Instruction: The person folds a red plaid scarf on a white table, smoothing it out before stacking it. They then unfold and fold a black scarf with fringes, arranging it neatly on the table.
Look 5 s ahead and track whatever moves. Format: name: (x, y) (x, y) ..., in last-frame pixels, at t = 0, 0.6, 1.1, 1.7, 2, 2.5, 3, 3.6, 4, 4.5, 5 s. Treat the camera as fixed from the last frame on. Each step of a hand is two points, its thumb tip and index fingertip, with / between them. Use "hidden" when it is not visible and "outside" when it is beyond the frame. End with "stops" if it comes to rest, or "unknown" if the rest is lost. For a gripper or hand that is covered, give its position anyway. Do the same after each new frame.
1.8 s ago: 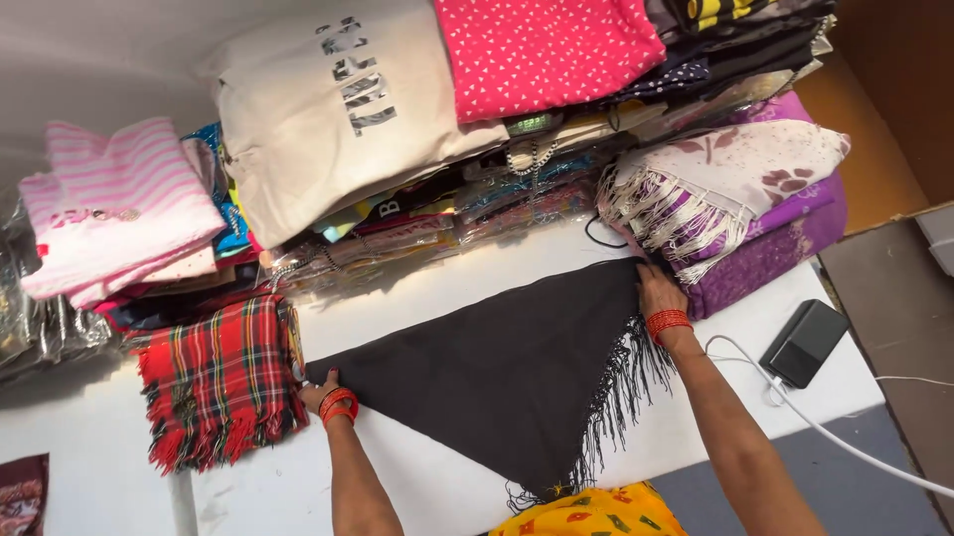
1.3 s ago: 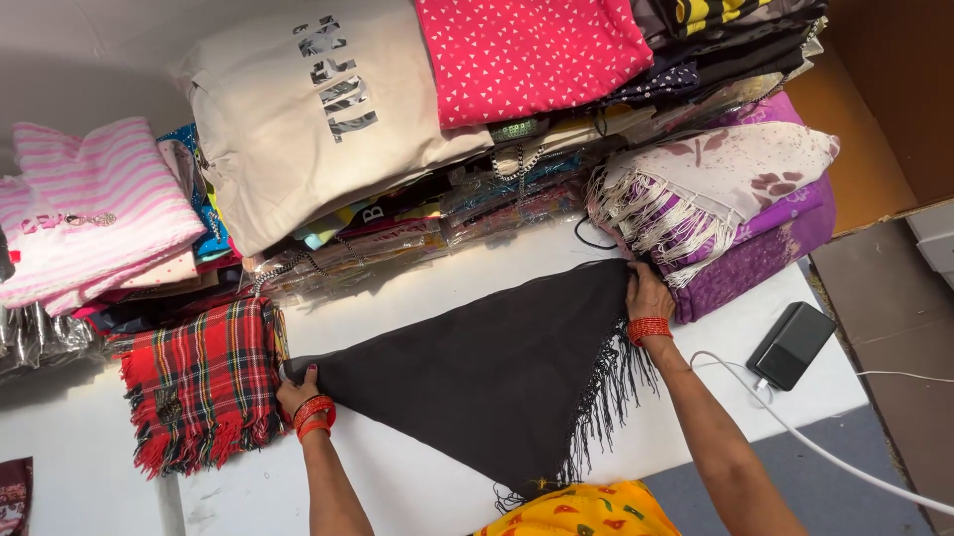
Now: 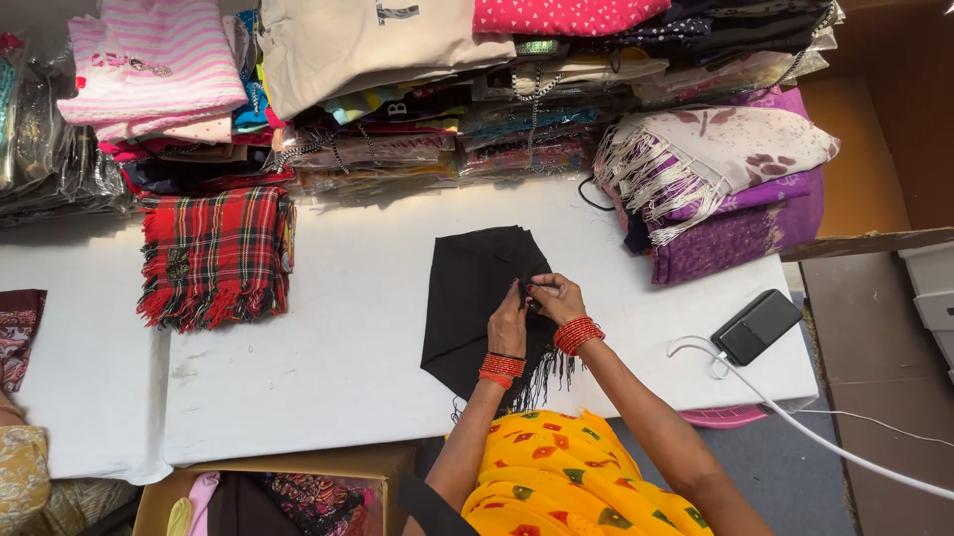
black fringed scarf: (480, 305) (474, 302) (473, 301) (502, 293) (498, 289) (509, 276) (465, 274) (515, 256) (535, 246) (537, 324) (541, 321)
left hand: (522, 302)/(515, 284) (535, 306)/(520, 279) (549, 310)/(520, 274) (496, 350)/(448, 318) (485, 379)/(435, 363) (491, 402)/(479, 398) (381, 400)/(377, 388) (348, 327)/(350, 302) (382, 305)/(389, 287) (421, 384)/(437, 374) (455, 349)/(454, 330)
right hand: (531, 288)/(533, 280) (541, 291)/(537, 278) (529, 289)/(530, 281) (563, 238)/(557, 240) (568, 216)/(564, 217) (597, 191)/(594, 188) (541, 155)/(538, 154) (634, 208)/(638, 210) (676, 242)/(674, 241) (664, 340)/(661, 341) (618, 333)/(641, 304)

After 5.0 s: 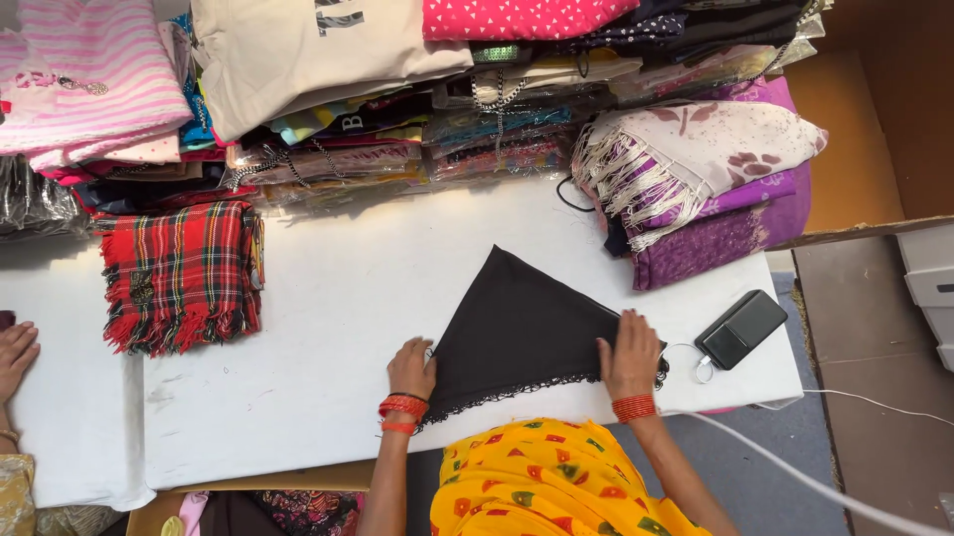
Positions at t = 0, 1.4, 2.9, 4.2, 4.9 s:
black fringed scarf: (522, 331) (532, 328) (534, 324) (483, 338) (475, 342)
left hand: (435, 361)/(433, 341) (544, 320)/(527, 283) (512, 319)/(522, 315) (415, 413)/(452, 408) (444, 368)/(447, 352)
right hand: (601, 341)/(624, 311) (634, 339)/(658, 317) (631, 337)/(640, 338) (439, 384)/(444, 373) (498, 398)/(489, 348)

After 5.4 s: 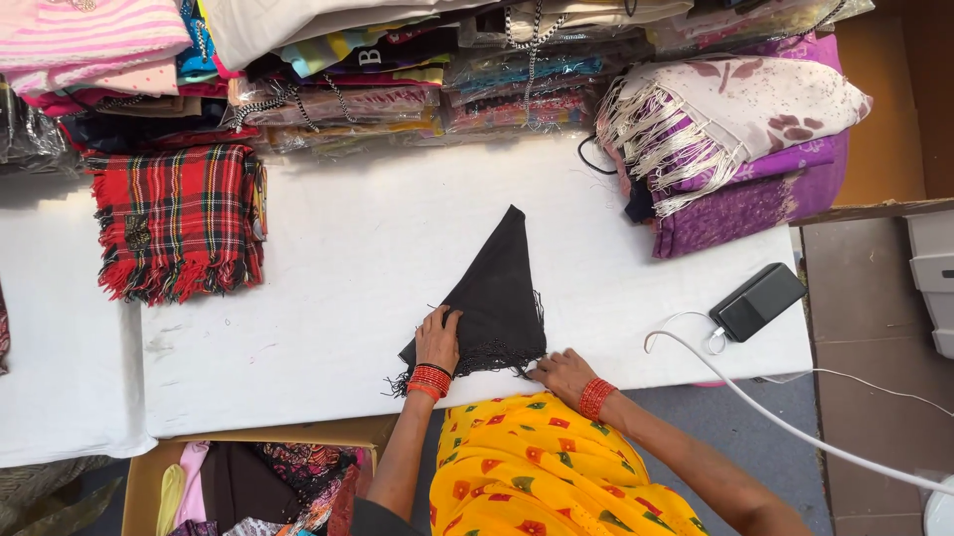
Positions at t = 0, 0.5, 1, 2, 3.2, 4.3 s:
black fringed scarf: (492, 305) (485, 306) (483, 307) (493, 312) (523, 160) (520, 282)
left hand: (450, 339)/(457, 311) (464, 326)/(457, 301) (448, 352)/(430, 328) (438, 341)/(422, 335) (426, 167)/(435, 157) (463, 342)/(471, 316)
right hand: (548, 383)/(536, 375) (502, 315)/(502, 286) (497, 251)/(490, 217) (523, 237)/(522, 221) (653, 116)/(646, 105) (626, 320)/(606, 287)

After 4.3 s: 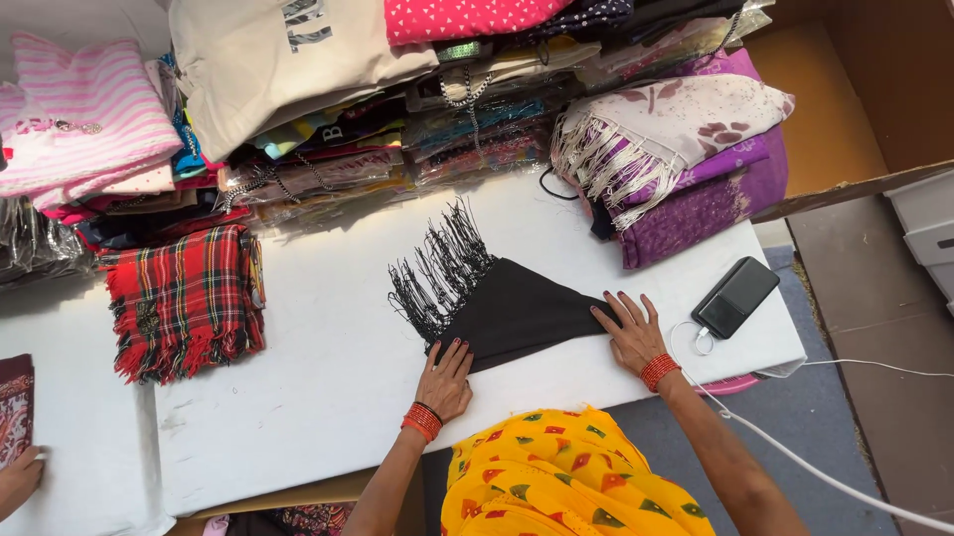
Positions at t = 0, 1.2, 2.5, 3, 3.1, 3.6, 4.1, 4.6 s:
black fringed scarf: (510, 313) (512, 310) (521, 308) (515, 306) (519, 306) (506, 304) (510, 305) (544, 290)
left hand: (463, 379)/(468, 352) (442, 359)/(446, 354) (460, 340)/(464, 325) (459, 352)/(437, 329) (495, 331)/(495, 303) (565, 304)/(578, 301) (589, 307)/(597, 308) (600, 272)/(626, 265)
right hand: (616, 335)/(592, 307) (586, 336)/(585, 318) (594, 315)/(618, 291) (592, 316)/(606, 307) (591, 318)/(601, 310) (560, 322)/(585, 303) (520, 333)/(537, 326) (497, 339)/(502, 342)

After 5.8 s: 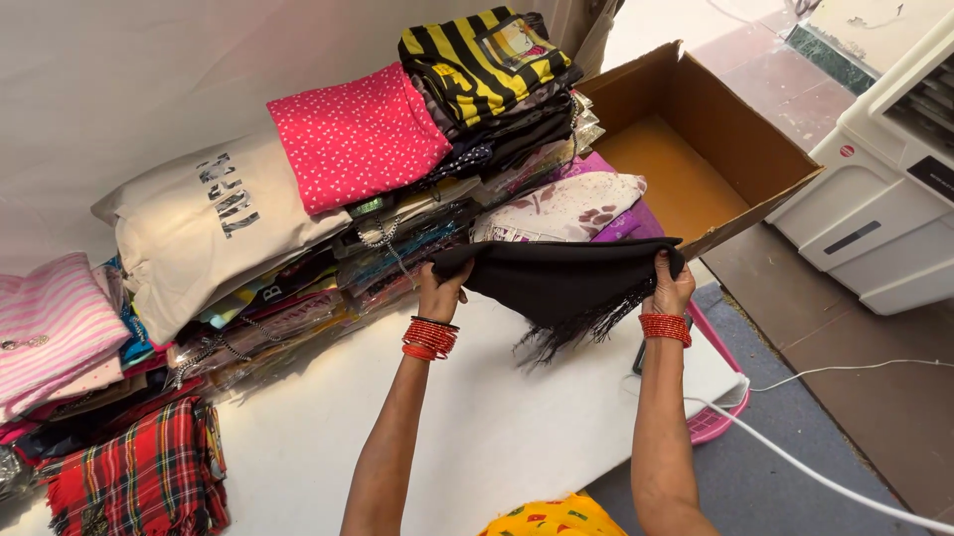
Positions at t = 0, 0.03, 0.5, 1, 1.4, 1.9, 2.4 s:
black fringed scarf: (559, 283) (562, 275) (565, 222) (551, 225) (556, 223) (556, 208) (556, 208)
left hand: (470, 262)/(473, 259) (474, 256)/(476, 254) (479, 224)/(469, 235) (465, 245)/(464, 255) (465, 253)/(452, 260) (515, 235)/(495, 219) (446, 298)/(426, 281)
right hand: (661, 251)/(663, 252) (663, 246)/(665, 246) (643, 192)/(644, 191) (611, 190)/(615, 189) (632, 186)/(646, 176) (589, 201)/(595, 187) (615, 214)/(643, 198)

